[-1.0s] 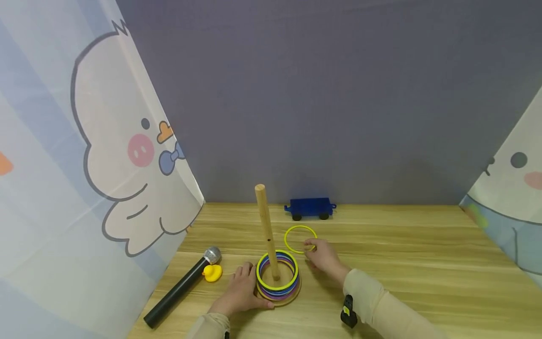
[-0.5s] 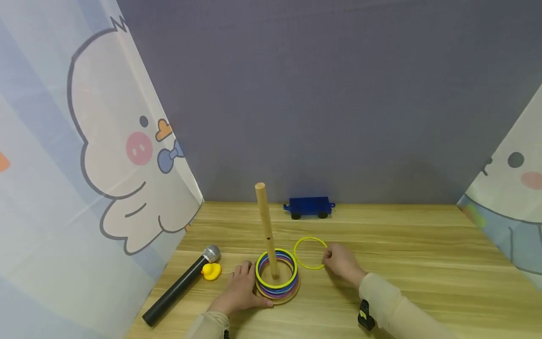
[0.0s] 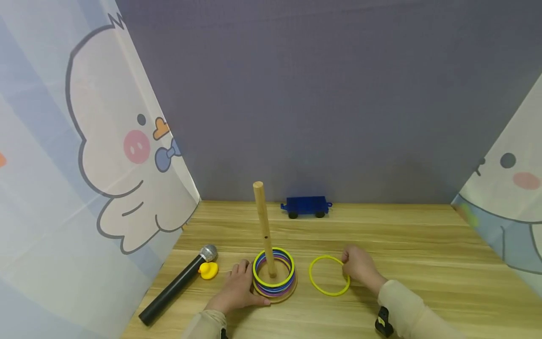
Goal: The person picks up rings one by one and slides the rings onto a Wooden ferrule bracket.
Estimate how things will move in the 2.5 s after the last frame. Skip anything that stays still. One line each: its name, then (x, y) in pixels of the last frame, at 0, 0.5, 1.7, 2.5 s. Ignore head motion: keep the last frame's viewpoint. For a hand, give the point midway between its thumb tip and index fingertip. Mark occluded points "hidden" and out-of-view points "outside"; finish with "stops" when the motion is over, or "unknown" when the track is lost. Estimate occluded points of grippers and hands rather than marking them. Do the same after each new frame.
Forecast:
yellow plastic ring: (329, 276) (328, 288) (282, 223) (274, 242)
right hand: (349, 273) (345, 283) (305, 211) (292, 235)

